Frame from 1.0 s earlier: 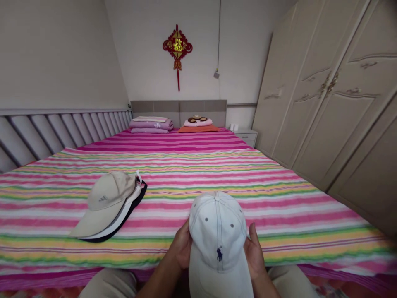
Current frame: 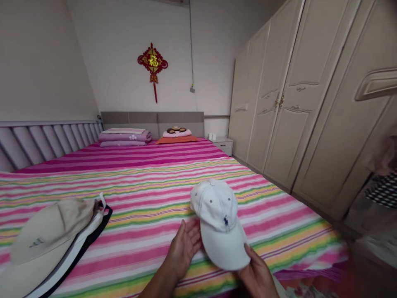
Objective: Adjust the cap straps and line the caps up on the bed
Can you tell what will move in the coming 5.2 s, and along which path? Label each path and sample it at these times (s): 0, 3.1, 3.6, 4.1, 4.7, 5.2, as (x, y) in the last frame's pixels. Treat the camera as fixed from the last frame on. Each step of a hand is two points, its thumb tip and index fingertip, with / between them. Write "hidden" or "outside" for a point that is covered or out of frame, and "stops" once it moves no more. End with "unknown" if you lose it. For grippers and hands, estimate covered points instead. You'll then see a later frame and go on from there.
pale blue Polo cap: (220, 220) (231, 205) stops
beige Adidas cap: (43, 243) (38, 241) (40, 233) (86, 222) (162, 278) (170, 293)
left hand: (185, 220)/(196, 218) outside (4, 279)/(4, 275) (80, 286)/(78, 264) outside/(126, 297) (121, 283)/(146, 254)

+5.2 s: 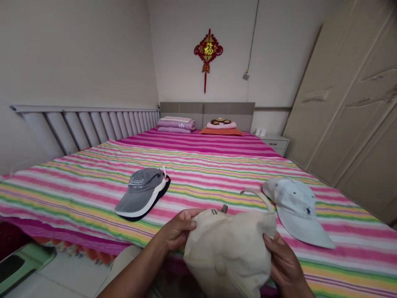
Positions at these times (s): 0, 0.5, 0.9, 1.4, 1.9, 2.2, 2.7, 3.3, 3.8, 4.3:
beige Adidas cap: (230, 252) (232, 272) (224, 280) (225, 283) (225, 286) (224, 286) (225, 289) stops
left hand: (197, 227)/(209, 216) (204, 236)/(207, 232) (213, 242)/(212, 237) (224, 240)/(222, 234) (223, 252)/(223, 235) (219, 248)/(220, 234) (221, 253)/(222, 236) (224, 257)/(229, 241) (224, 255)/(229, 237) (224, 252)/(226, 235)
right hand: (260, 235)/(251, 221) (278, 265)/(264, 254) (281, 268)/(269, 266) (247, 233)/(239, 244) (245, 237)/(248, 251) (243, 241)/(250, 255) (237, 245)/(241, 257) (235, 247)/(242, 258) (233, 245)/(241, 256) (239, 242)/(240, 251)

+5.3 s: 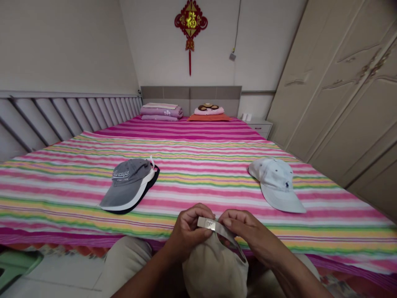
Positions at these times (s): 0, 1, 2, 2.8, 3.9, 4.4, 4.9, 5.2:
beige Adidas cap: (215, 264) (213, 266) (208, 265) (209, 266) (220, 235) (214, 224) (212, 227) (214, 229)
left hand: (212, 233)/(212, 221) (213, 237)/(214, 224) (202, 226)/(205, 226) (199, 229)/(203, 226) unknown
right hand: (222, 220)/(223, 231) (222, 232)/(226, 227) (222, 228)/(223, 239) (225, 224)/(226, 241) (269, 196)/(242, 208) (248, 191)/(225, 196) (242, 194)/(217, 198) (241, 199)/(221, 203)

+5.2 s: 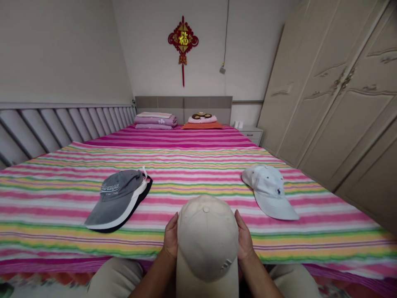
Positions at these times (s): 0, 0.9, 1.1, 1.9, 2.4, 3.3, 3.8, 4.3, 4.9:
beige Adidas cap: (208, 244) (212, 237) (215, 224) (229, 185) (228, 186) stops
left hand: (181, 214)/(191, 216) (190, 221)/(190, 219) (195, 210)/(196, 206) (215, 177)/(219, 176) (216, 179)/(219, 179) (220, 182)/(218, 181) (220, 184)/(219, 183) (215, 192)/(215, 188) (161, 227)/(162, 222)
right hand: (234, 210)/(214, 214) (247, 217)/(224, 218) (248, 231)/(230, 231) (244, 202)/(246, 199) (243, 202)/(246, 198) (245, 202)/(249, 200) (247, 204)/(249, 200) (247, 207)/(247, 204) (224, 239)/(221, 233)

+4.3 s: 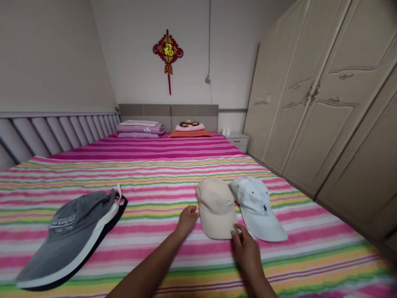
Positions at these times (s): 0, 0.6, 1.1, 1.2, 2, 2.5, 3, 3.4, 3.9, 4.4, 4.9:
gray cap with white lettering: (68, 230) (68, 230) (68, 230) (71, 231) (70, 230) (70, 205) (163, 269) (171, 285) outside outside outside
left hand: (198, 213)/(198, 208) (127, 272)/(130, 262) (22, 294)/(22, 294) (20, 296)/(20, 295) (33, 276)/(31, 275) (56, 238)/(53, 222) outside (127, 283)/(141, 282) (119, 269)/(138, 270) (120, 290)/(135, 271) (132, 285)/(146, 273)
right hand: (232, 231)/(233, 226) (206, 279)/(204, 269) outside outside unknown

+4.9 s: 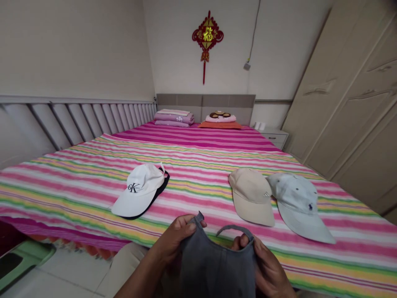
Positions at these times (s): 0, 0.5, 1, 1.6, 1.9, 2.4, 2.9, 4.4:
gray cap with white lettering: (218, 265) (217, 271) (215, 272) (214, 276) (213, 277) (213, 278) (214, 281) (219, 281)
left hand: (195, 226)/(201, 223) (207, 229)/(211, 232) (214, 235)/(218, 235) (222, 247)/(218, 232) (216, 238)/(212, 228) (212, 238)/(212, 227) (216, 246)/(215, 236) (213, 234)/(214, 245)
right hand: (257, 244)/(247, 243) (249, 226)/(234, 235) (230, 231)/(228, 239) (222, 233)/(226, 247) (226, 227)/(222, 238) (221, 234)/(217, 249) (219, 238)/(221, 243) (221, 246)/(215, 238)

